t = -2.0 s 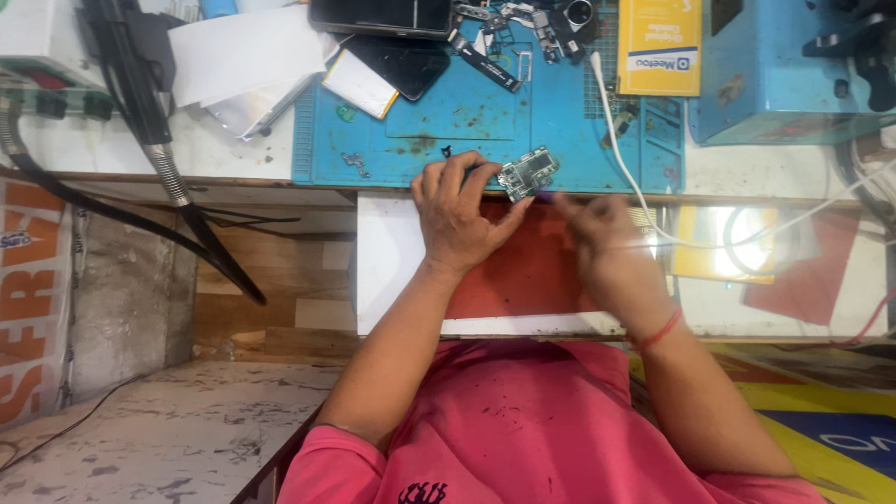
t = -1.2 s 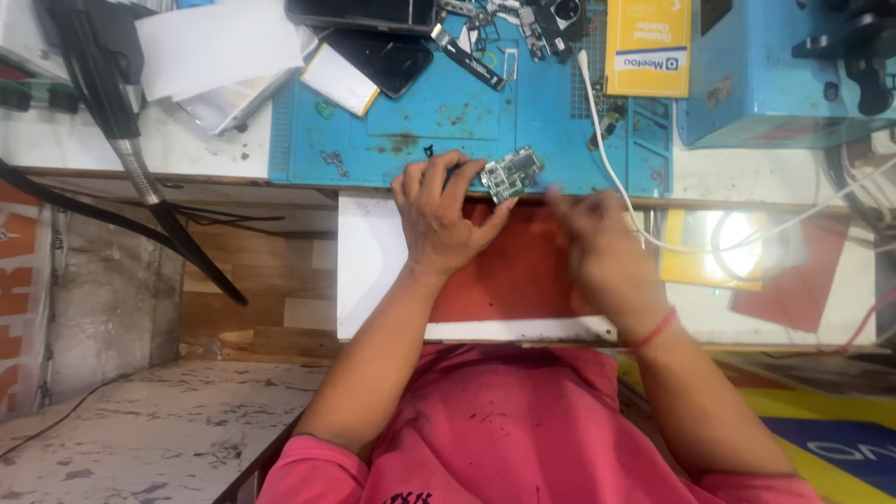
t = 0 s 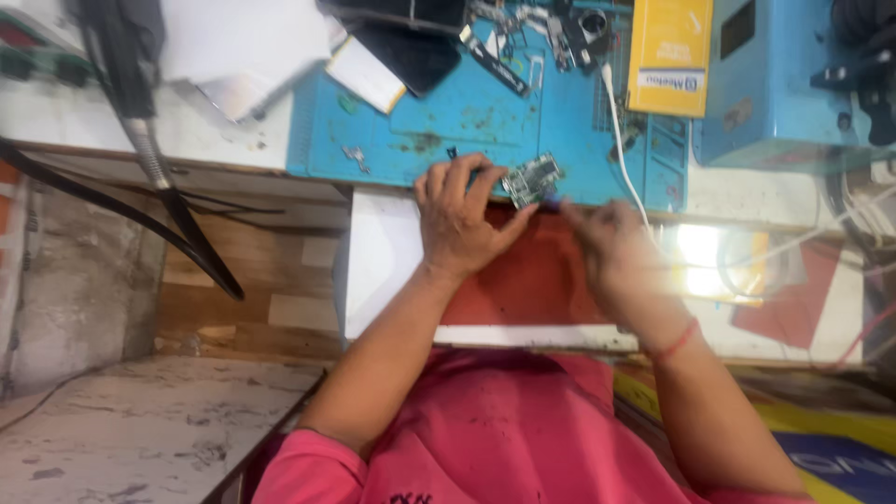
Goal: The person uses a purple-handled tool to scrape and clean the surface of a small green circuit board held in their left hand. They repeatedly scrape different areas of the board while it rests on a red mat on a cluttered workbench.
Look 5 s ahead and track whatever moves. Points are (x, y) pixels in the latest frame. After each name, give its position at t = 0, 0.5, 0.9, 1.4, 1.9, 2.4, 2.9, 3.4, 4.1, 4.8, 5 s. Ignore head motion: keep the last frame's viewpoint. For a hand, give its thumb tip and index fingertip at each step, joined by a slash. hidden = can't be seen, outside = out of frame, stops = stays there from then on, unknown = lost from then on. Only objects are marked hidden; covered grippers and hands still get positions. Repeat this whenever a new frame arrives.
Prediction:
purple-handled toothbrush: (553, 204) (539, 214) (560, 188) (554, 194) (538, 209) (541, 203) (545, 204) (533, 188) (559, 198) (577, 184) (553, 204)
right hand: (590, 237)/(567, 202) (573, 245)/(552, 212) (572, 238)/(565, 195) (574, 241)/(566, 201) (564, 248)/(548, 216) (574, 232)/(554, 202) (574, 243)/(557, 210) (554, 237)/(545, 196) (586, 246)/(564, 206) (583, 233)/(580, 190) (573, 247)/(565, 203)

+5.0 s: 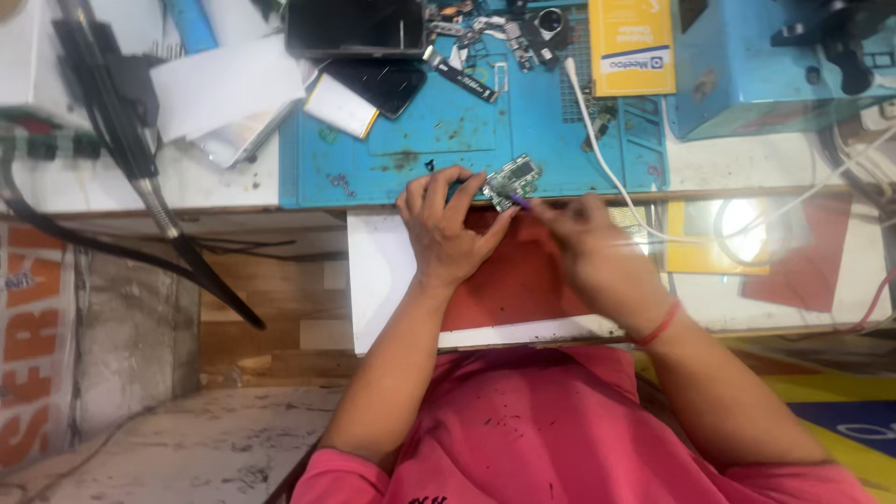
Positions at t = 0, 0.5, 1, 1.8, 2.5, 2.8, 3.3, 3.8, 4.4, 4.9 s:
purple-handled toothbrush: (524, 203) (535, 195) (528, 194) (532, 180) (533, 177) (520, 207) (511, 194) (500, 218) (536, 177) (541, 184)
right hand: (550, 243)/(535, 200) (557, 241)/(543, 199) (551, 240)/(535, 200) (564, 223)/(536, 187) (563, 222)/(544, 192) (556, 234)/(531, 201) (543, 231)/(520, 200) (547, 245)/(512, 213) (569, 223)/(544, 185) (565, 229)/(549, 190)

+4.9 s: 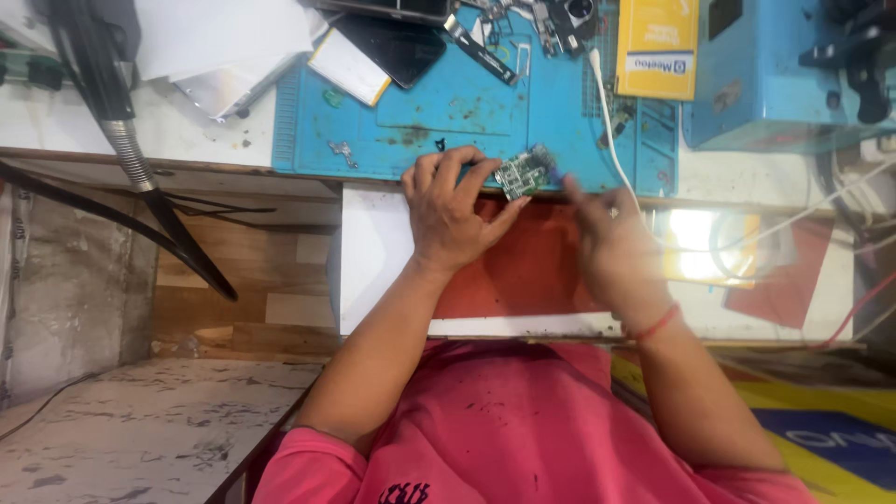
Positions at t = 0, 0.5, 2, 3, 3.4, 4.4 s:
purple-handled toothbrush: (560, 178) (525, 188) (538, 188) (541, 211) (553, 192) (568, 174)
right hand: (577, 227)/(568, 186) (569, 236)/(543, 198) (558, 237)/(545, 194) (583, 247)/(553, 211) (596, 236)/(562, 199) (586, 222)/(572, 182)

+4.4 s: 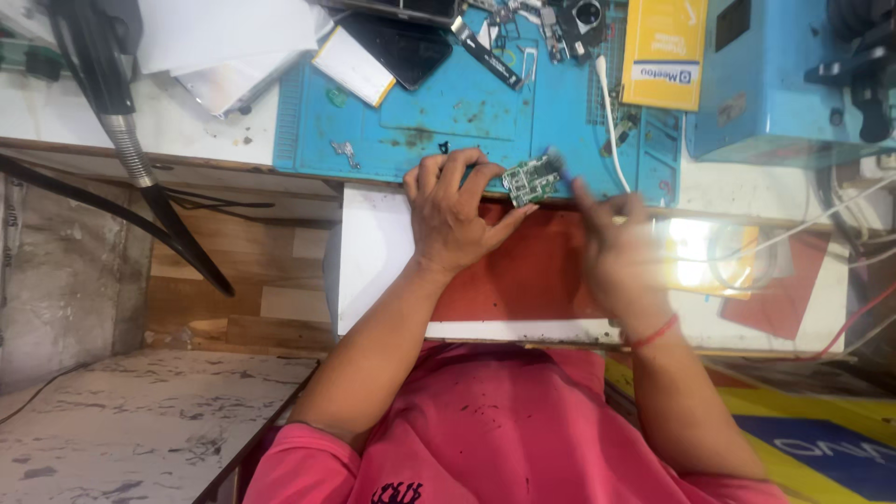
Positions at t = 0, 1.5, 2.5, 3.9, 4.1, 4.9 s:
purple-handled toothbrush: (570, 178) (571, 172) (564, 190) (558, 181) (549, 189) (559, 183)
right hand: (587, 227)/(574, 186) (585, 225)/(578, 181) (588, 232)/(576, 194) (578, 225)/(564, 190) (576, 232)/(559, 195) (569, 232)/(555, 195)

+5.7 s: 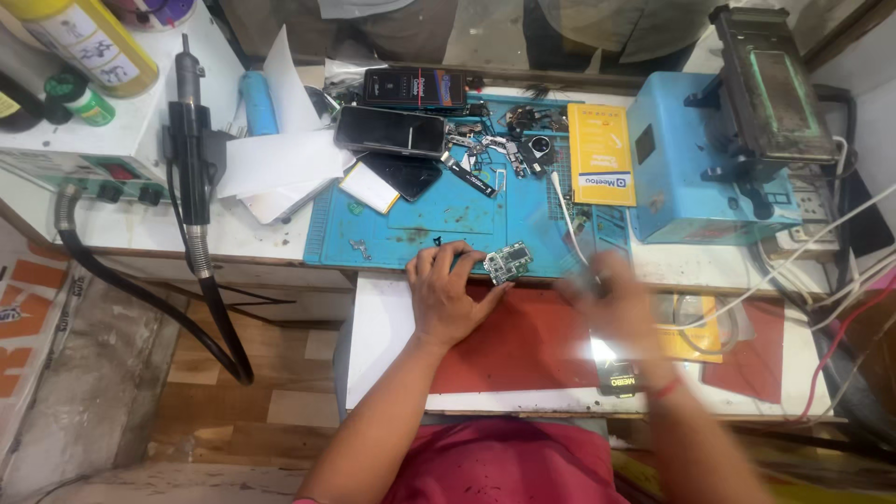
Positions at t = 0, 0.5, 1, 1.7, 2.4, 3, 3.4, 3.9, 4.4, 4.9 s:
small green circuit board: (507, 262) (501, 261) (498, 256) (487, 270) (487, 270) (487, 270) (487, 270) (489, 248) (495, 253) (499, 255)
purple-handled toothbrush: (588, 277) hidden hidden (523, 348) (559, 339) (513, 297) (517, 263) (519, 258) (526, 261) (522, 251)
left hand: (504, 283)/(479, 253) (495, 275)/(484, 256) (501, 273)/(480, 244) outside outside outside (492, 282)/(471, 231) (492, 268)/(478, 234) (500, 277)/(480, 242) (500, 280)/(481, 245)

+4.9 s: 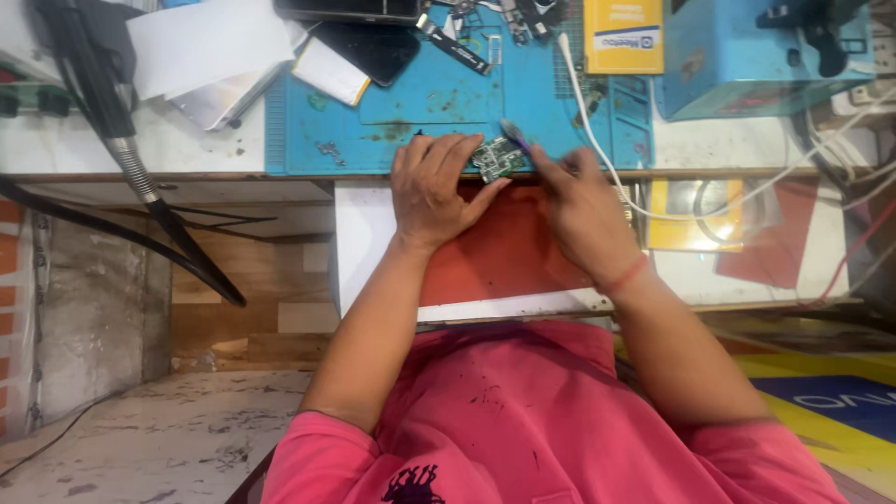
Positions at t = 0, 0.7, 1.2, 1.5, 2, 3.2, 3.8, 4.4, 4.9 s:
purple-handled toothbrush: (528, 147) (532, 159) (523, 178) (496, 190) (497, 187) (499, 190) (513, 168) (515, 178) (513, 181)
left hand: (502, 185)/(477, 143) (506, 175)/(476, 139) (494, 186)/(469, 157) (491, 187)/(469, 156) (490, 189)/(468, 159) (493, 188)/(467, 152) (494, 184)/(463, 152) stops
right hand: (546, 205)/(531, 162) (556, 205)/(534, 164) (554, 216)/(527, 174) (545, 218)/(514, 179) (543, 216)/(511, 175) (542, 221)/(512, 179) (540, 216)/(516, 176) (544, 219)/(517, 179) (535, 218)/(510, 180)

